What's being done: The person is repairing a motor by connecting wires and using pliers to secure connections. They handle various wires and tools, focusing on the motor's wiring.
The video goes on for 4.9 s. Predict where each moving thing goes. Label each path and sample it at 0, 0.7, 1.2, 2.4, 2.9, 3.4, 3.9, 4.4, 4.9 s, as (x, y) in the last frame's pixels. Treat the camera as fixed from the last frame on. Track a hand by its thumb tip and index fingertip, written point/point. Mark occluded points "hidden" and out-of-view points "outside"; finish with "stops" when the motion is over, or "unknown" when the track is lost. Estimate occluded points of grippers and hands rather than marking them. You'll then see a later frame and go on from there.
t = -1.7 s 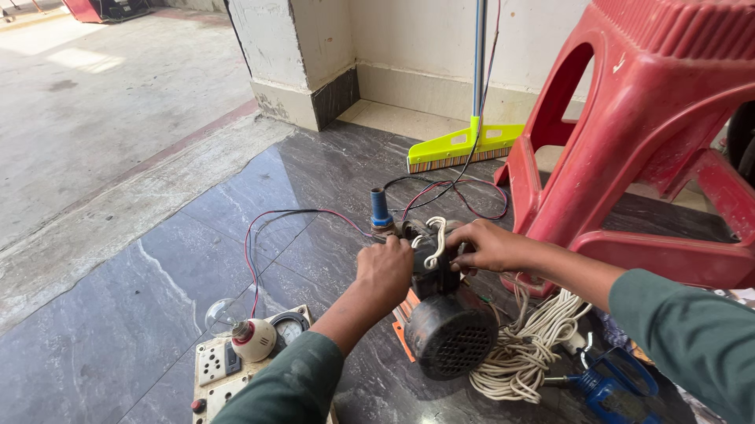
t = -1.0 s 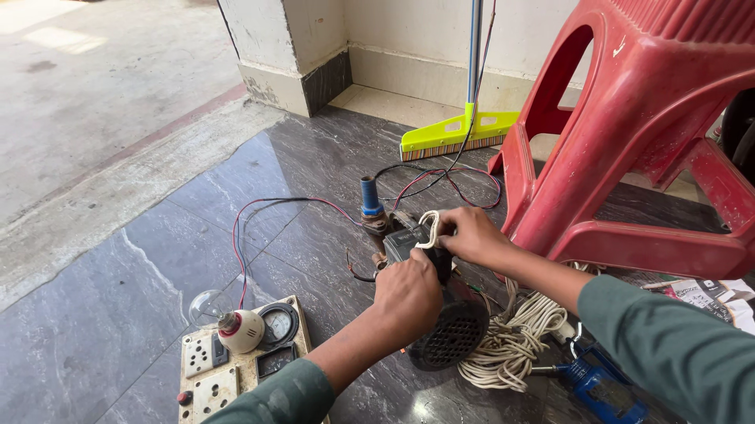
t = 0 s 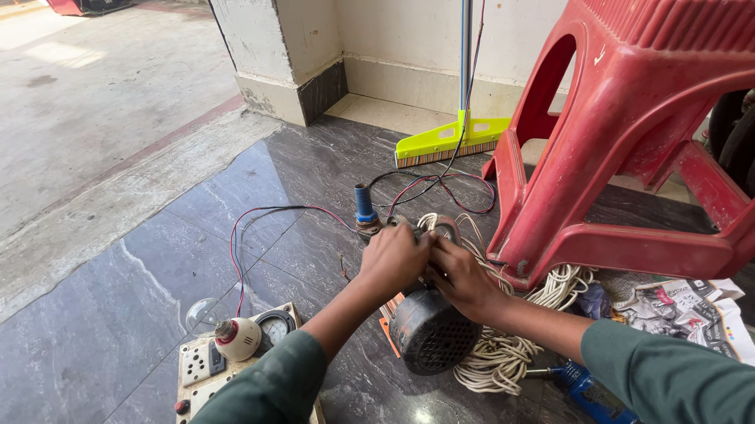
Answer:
left hand: (434, 229)/(407, 246) (399, 228)/(391, 245) (403, 222)/(403, 250) (421, 243)/(396, 244) (403, 238)/(395, 243) (395, 241)/(396, 239) (396, 230)/(396, 236) (376, 223)/(383, 233) (385, 229)/(385, 234)
right hand: (423, 269)/(420, 253) (435, 238)/(432, 254) (412, 242)/(422, 254) (413, 238)/(422, 244) (409, 241)/(397, 231) (420, 260)/(399, 238) (417, 261)/(412, 243) (409, 256)/(398, 238) (407, 255)/(395, 238)

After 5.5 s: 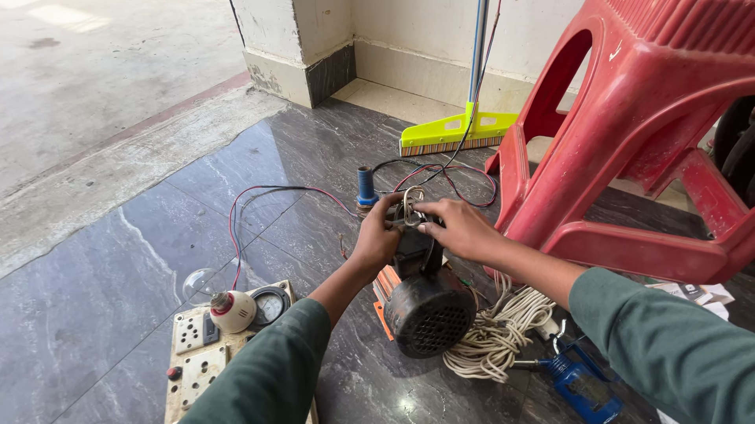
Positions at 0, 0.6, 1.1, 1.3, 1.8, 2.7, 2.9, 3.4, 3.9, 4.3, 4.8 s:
left hand: (398, 236)/(400, 206) (404, 223)/(408, 208) (404, 223)/(402, 210) (405, 226)/(401, 215) (405, 221)/(405, 211) (421, 229)/(412, 219) (415, 233)/(404, 226) (401, 239)/(395, 232) (415, 230)/(422, 219) (405, 231)/(402, 228) (396, 236)/(390, 237)
right hand: (423, 229)/(416, 206) (425, 226)/(417, 208) (420, 225)/(407, 210) (411, 225)/(397, 211) (440, 238)/(430, 213) (450, 241)/(450, 241) (451, 241)/(449, 241) (449, 248)/(451, 251) (456, 249)/(457, 252) (451, 247)/(445, 246) (439, 249)/(448, 240)

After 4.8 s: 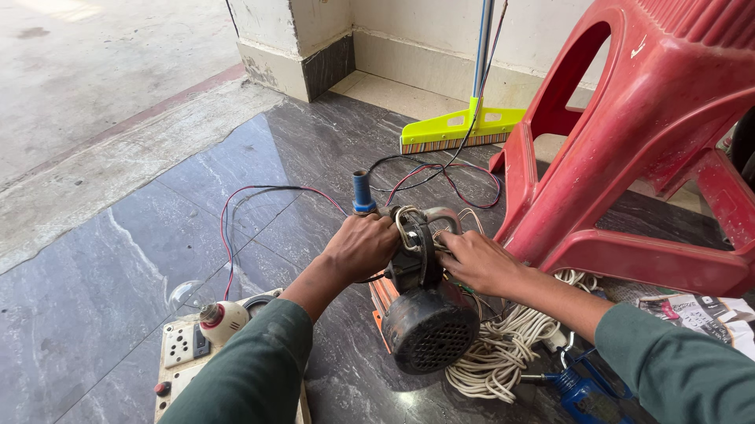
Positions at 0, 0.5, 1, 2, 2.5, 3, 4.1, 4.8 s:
left hand: (393, 242)/(386, 242) (391, 235)/(379, 245) (385, 239)/(376, 250) (394, 236)/(372, 245) (386, 243)/(384, 220) (388, 233)/(391, 231) (355, 204)/(342, 199) (359, 177)/(384, 180)
right hand: (437, 256)/(447, 245) (423, 248)/(409, 200) (405, 256)/(388, 199) (394, 236)/(405, 210) (446, 240)/(436, 223) (442, 243)/(445, 242) (431, 237)/(431, 234) (433, 237)/(437, 234)

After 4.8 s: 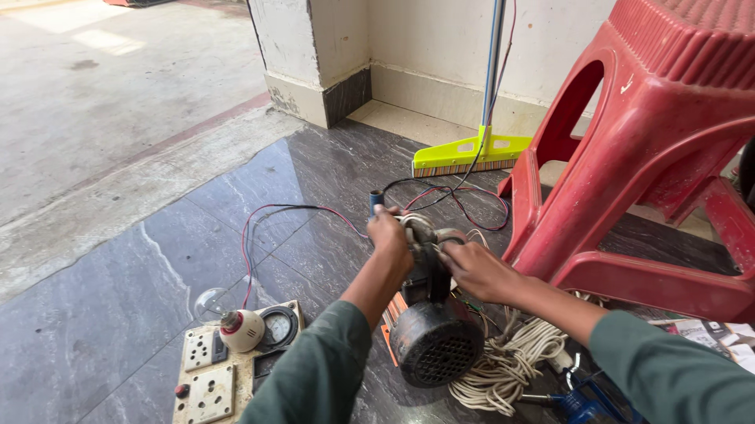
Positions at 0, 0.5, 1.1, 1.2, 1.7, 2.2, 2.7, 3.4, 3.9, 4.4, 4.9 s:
white power cord: (507, 367) (508, 371) (506, 376) (507, 373) (513, 368) (509, 362) (506, 368) (504, 372) (493, 371) (531, 278) (515, 330)
left hand: (372, 199)/(395, 203) (377, 220)/(392, 227) (411, 227)/(422, 242) (419, 226)/(431, 249) (408, 222)/(422, 238) (384, 204)/(390, 223) (399, 216)/(411, 243) (419, 236)/(439, 265) (419, 240)/(432, 277) (423, 241)/(436, 277) (393, 238)/(389, 232)
right hand: (441, 258)/(446, 256) (448, 252)/(455, 246) (445, 248)/(450, 240) (439, 247)/(449, 240) (440, 243)/(447, 236) (448, 231)/(433, 240) (447, 207)/(434, 217) (435, 200)/(419, 214) (432, 195)/(414, 213) (443, 195)/(421, 217) (441, 228)/(462, 249)

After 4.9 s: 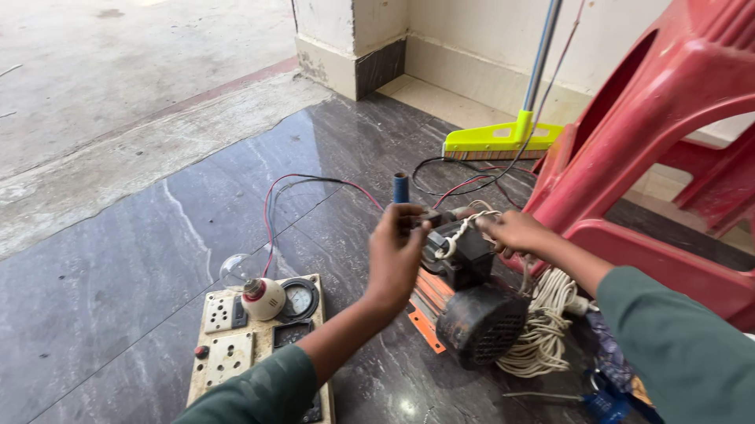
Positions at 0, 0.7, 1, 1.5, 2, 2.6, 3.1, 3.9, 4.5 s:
white power cord: (540, 327) (537, 339) (539, 338) (547, 344) stops
green-handled wire stripper: hidden hidden hidden hidden outside outside outside (637, 391) outside
blue oil can: (611, 403) (611, 403) (611, 403) (611, 403) (611, 403) (611, 403) (611, 403) (595, 412) outside
crumpled newspaper: (704, 308) (704, 308) (704, 308) (704, 308) (704, 308) (704, 308) (704, 308) outside outside
purple printed rag: (608, 347) (608, 347) (608, 347) (608, 347) (608, 347) (608, 347) (608, 347) (608, 347) (686, 362)
left hand: (426, 221)/(421, 214) (409, 226)/(421, 226) (434, 210)/(442, 219) (618, 266)/(620, 238) outside outside outside (516, 402)/(510, 383) outside
right hand: (470, 216)/(488, 239) (425, 218)/(421, 207) (445, 209)/(440, 203) (578, 288)/(570, 267) outside outside outside (601, 398)/(602, 391) outside

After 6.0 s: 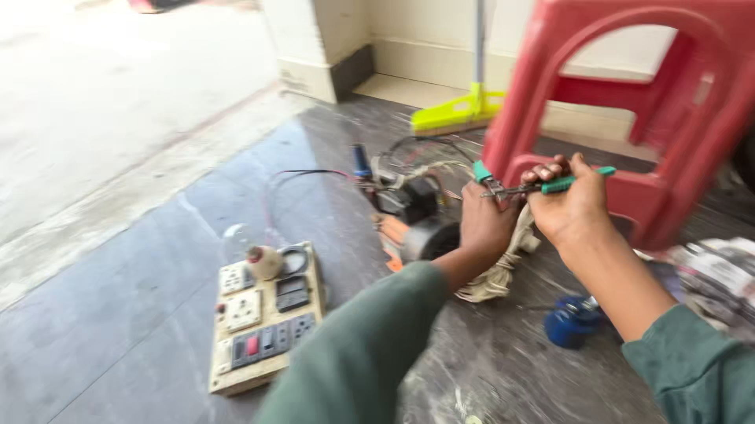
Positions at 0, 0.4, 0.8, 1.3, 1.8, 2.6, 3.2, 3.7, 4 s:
green-handled wire stripper: (525, 186) (522, 159) (466, 152) (477, 87) (421, 132) (422, 196) (418, 194) (425, 194) (430, 185)
left hand: (526, 194)/(484, 181) (503, 166)/(488, 169) (491, 168)/(479, 170) (507, 85)/(467, 58) (440, 128)/(425, 82) (395, 179)/(400, 179) (405, 178)/(408, 174) (423, 189)/(415, 184) (428, 190)/(415, 183)
right hand: (569, 147)/(553, 159) (539, 154)/(570, 142) (501, 179)/(514, 189) (510, 118)/(503, 117) (434, 166)/(416, 147) (423, 218)/(441, 190) (420, 220)/(424, 213) (431, 219)/(440, 214) (434, 214)/(436, 215)

